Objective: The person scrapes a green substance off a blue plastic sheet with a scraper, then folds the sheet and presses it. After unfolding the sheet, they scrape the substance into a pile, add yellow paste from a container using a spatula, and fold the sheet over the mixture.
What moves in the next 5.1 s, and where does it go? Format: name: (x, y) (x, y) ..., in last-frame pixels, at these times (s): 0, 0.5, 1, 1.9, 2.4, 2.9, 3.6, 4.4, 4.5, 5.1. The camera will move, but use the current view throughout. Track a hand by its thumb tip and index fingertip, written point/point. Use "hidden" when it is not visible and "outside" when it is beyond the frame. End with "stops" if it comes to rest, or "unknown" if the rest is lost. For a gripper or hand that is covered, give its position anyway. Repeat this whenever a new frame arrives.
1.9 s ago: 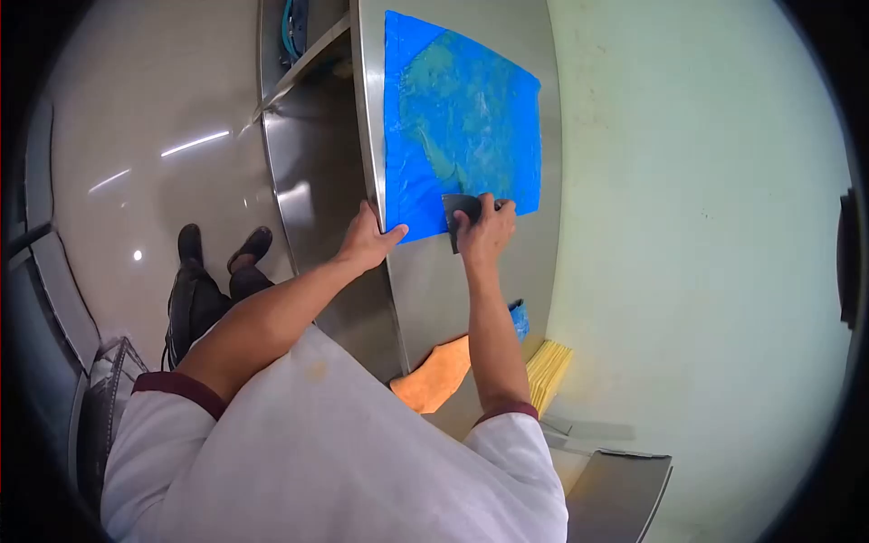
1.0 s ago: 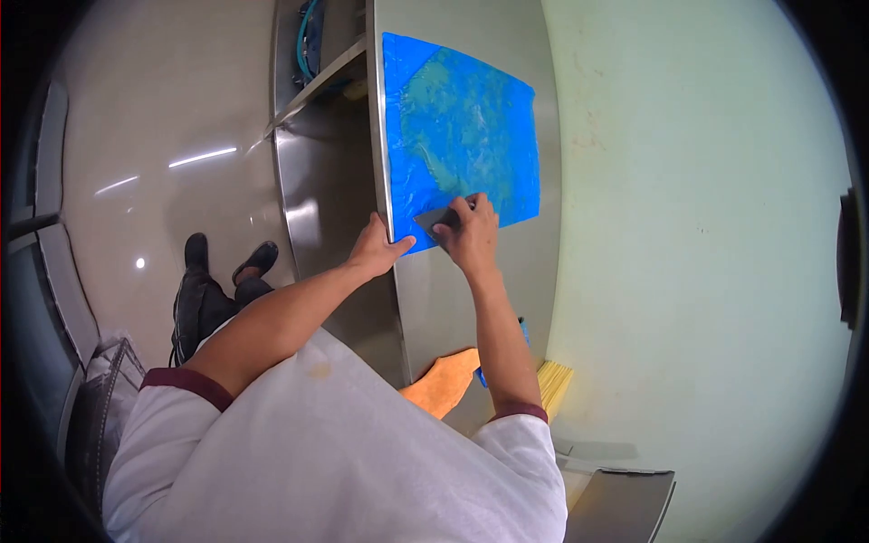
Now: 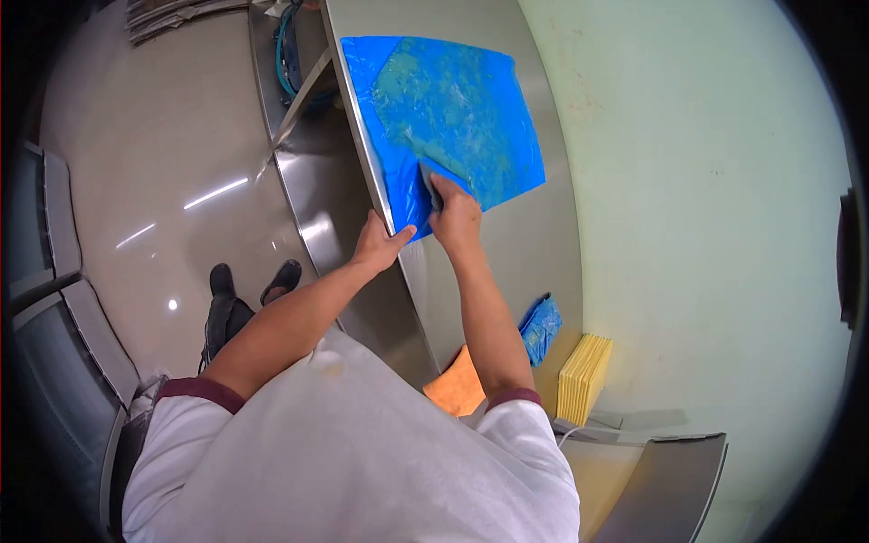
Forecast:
blue plastic sheet with green smear: (441, 129) (442, 129) (444, 131) (453, 122) (461, 117) (440, 106) (438, 92) (434, 88) (440, 88) (442, 90)
grey plastic scraper: (430, 189) (428, 184) (466, 210) (456, 189) (435, 160) (428, 123) (424, 118) (404, 108) (411, 94) (417, 105)
left hand: (413, 229)/(392, 213) (407, 229)/(392, 215) (413, 235)/(391, 215) (404, 214)/(419, 183) (406, 226)/(415, 191) (401, 210)/(416, 188) (377, 180)/(395, 162) (359, 177)/(390, 158) (362, 174)/(393, 157) (389, 136)/(381, 137)
right hand: (437, 208)/(432, 175) (439, 203)/(432, 175) (466, 233)/(467, 205) (486, 192)/(473, 183) (451, 169)/(445, 148) (430, 134)/(437, 112) (423, 129)/(436, 104) (401, 120)/(413, 94) (409, 102)/(424, 78) (413, 114)/(430, 90)

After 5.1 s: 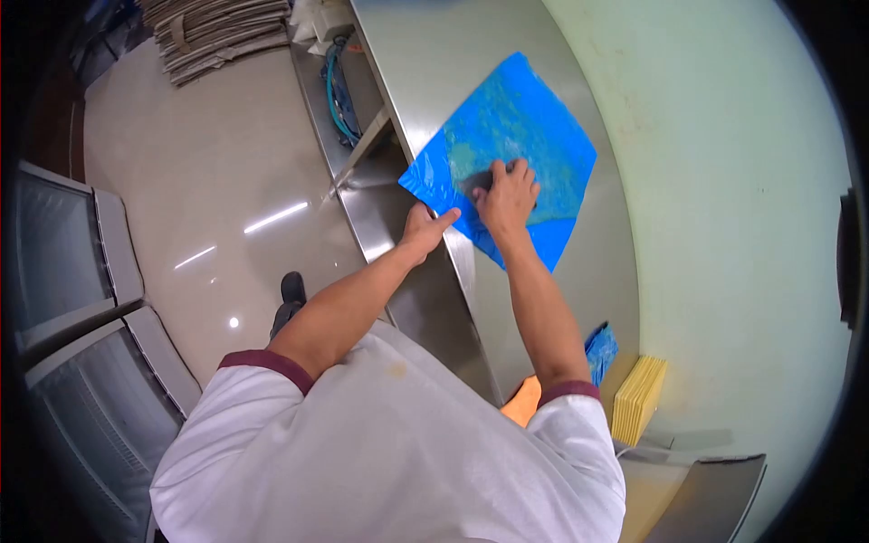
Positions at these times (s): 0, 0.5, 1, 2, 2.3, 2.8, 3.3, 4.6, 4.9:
blue plastic sheet with green smear: (502, 163) (501, 159) (497, 150) (514, 144) (509, 132) (507, 129) (506, 127) (509, 144) (513, 140)
grey plastic scraper: (482, 185) (471, 186) (466, 181) (467, 131) (469, 123) (471, 114) (461, 135) (457, 185) (462, 188)
left hand: (458, 212)/(450, 210) (452, 206)/(448, 200) (451, 213)/(445, 202) (426, 179)/(404, 197) (427, 173)/(407, 200) (425, 173)/(404, 193) (424, 173)/(404, 194) (407, 225)/(430, 214) (411, 215)/(441, 205)
right hand: (479, 192)/(493, 170) (469, 194)/(483, 172) (463, 189)/(480, 165) (461, 142)/(478, 122) (464, 131)/(484, 113) (464, 119)/(483, 105) (457, 143)/(477, 127) (446, 199)/(458, 179) (459, 206)/(467, 182)

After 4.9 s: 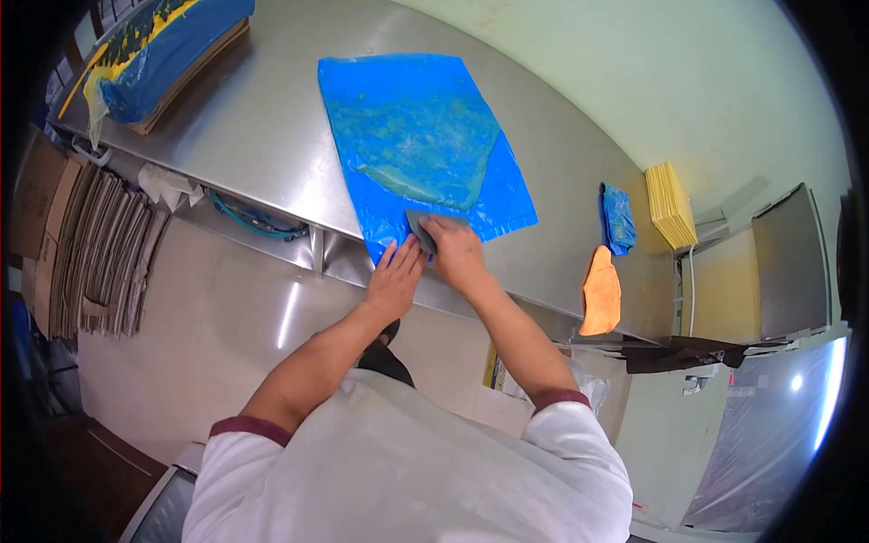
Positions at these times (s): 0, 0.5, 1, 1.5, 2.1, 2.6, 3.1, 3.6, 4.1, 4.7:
blue plastic sheet with green smear: (421, 147) (420, 146) (429, 154) (450, 156) (439, 155) (432, 153) (430, 152) (431, 152) (439, 153) (447, 152)
grey plastic scraper: (425, 229) (465, 225) (504, 213) (555, 197) (384, 204) (381, 203) (427, 195) (449, 207) (438, 164) (451, 151)
left hand: (409, 277)/(420, 249) (416, 284)/(432, 242) (379, 185)/(382, 167) (363, 222)/(368, 197) (333, 240)/(351, 223) (335, 247)/(355, 229) (336, 244)/(356, 229) (339, 250)/(356, 228) (386, 271)/(394, 212) (403, 260)/(400, 202)
right hand: (436, 244)/(424, 222) (478, 242)/(467, 215) (527, 216)/(513, 208) (570, 200)/(563, 199) (394, 195)/(404, 165) (384, 207)/(405, 172) (428, 202)/(446, 167) (451, 213)/(467, 181) (444, 174)/(456, 149) (444, 160)/(468, 135)

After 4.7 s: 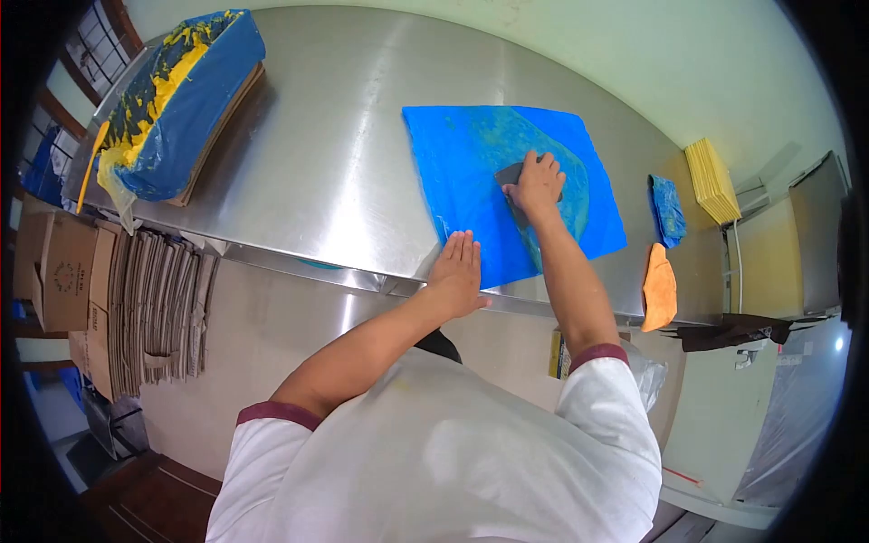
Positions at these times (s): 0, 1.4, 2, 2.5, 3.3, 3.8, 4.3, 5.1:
blue plastic sheet with green smear: (513, 187) (539, 206) (550, 202) (571, 200) (582, 208) (583, 209) (582, 213) (580, 218)
grey plastic scraper: (513, 181) (478, 188) (491, 176) (509, 216) (538, 222) (539, 203) (536, 205) (553, 268)
left hand: (485, 300)/(474, 244) (463, 257)/(466, 236) (472, 252)/(469, 226) (501, 283)/(500, 238) (528, 260)/(515, 210) (531, 257)/(515, 209) unknown
right hand: (508, 190)/(529, 163) (475, 196)/(488, 166) (492, 181)/(504, 155) (506, 218)/(518, 191) (536, 217)/(554, 196) (541, 207)/(553, 184) (539, 200)/(547, 179) (536, 284)/(538, 262)

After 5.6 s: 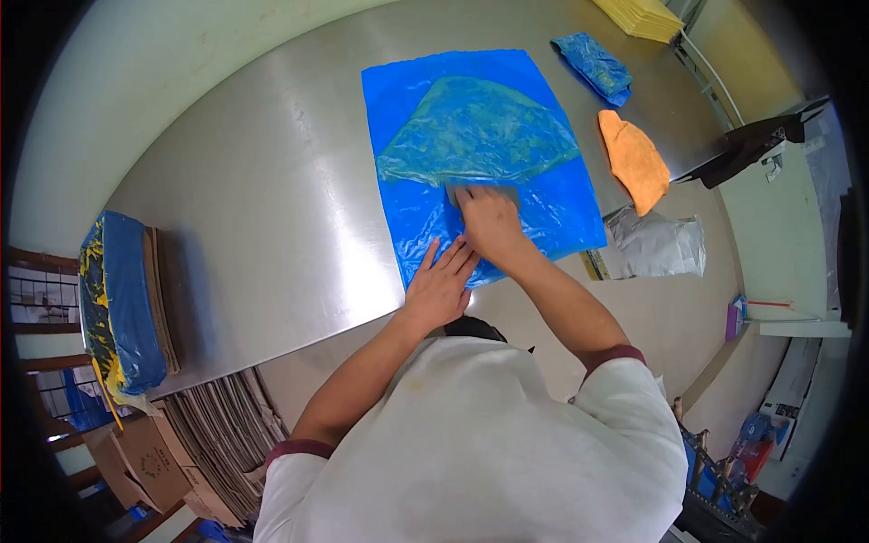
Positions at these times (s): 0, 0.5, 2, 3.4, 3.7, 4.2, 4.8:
blue plastic sheet with green smear: (478, 160) (477, 148) (368, 182) (364, 189) (357, 199) (347, 204) (350, 198)
grey plastic scraper: (481, 198) (495, 170) (389, 243) (324, 233) (341, 231) (313, 228) (345, 234)
left hand: (468, 292)/(476, 256) (482, 275)/(481, 235) (482, 272)/(486, 231) (468, 275)/(468, 238) (387, 291)/(383, 265) (370, 286)/(361, 268) (382, 287)/(375, 269)
right hand: (467, 218)/(466, 203) (489, 179)/(490, 164) (394, 234)/(372, 230) (334, 244)/(312, 229) (352, 239)/(333, 212) (323, 232)/(307, 211) (356, 245)/(339, 223)

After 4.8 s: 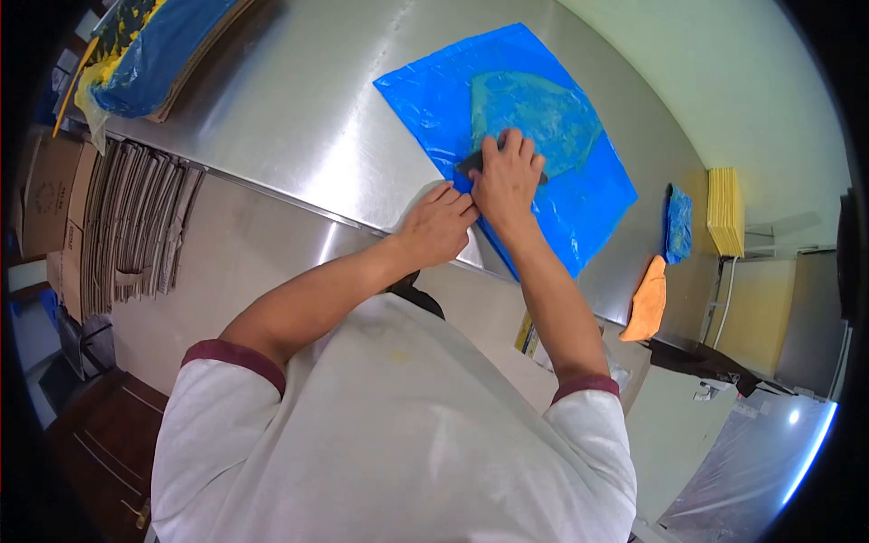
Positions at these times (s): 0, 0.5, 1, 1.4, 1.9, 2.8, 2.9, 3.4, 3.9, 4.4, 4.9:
blue plastic sheet with green smear: (513, 147) (521, 152) (524, 153) (523, 157) (530, 163) (538, 159) (537, 161) (541, 164) stops
grey plastic scraper: (477, 164) (499, 195) (517, 167) (508, 189) (524, 226) (538, 247) (538, 244) (543, 224) (530, 216) (529, 240) (522, 207)
left hand: (462, 230)/(472, 212) (474, 246)/(485, 220) (482, 253)/(490, 230) (484, 273)/(505, 238) (495, 277)/(520, 256) (502, 282)/(511, 267) (502, 282)/(507, 267) (510, 285)/(530, 269) (480, 278)/(502, 252) (509, 291)/(522, 276) (515, 291)/(543, 259)
right hand: (474, 179)/(484, 152) (498, 206)/(508, 181) (514, 174)/(528, 151) (509, 193)/(518, 174) (531, 232)/(535, 211) (536, 275)/(535, 248) (528, 270)/(532, 243) (545, 251)/(545, 222) (515, 237)/(524, 212) (528, 266)/(529, 241) (509, 217)/(514, 204)

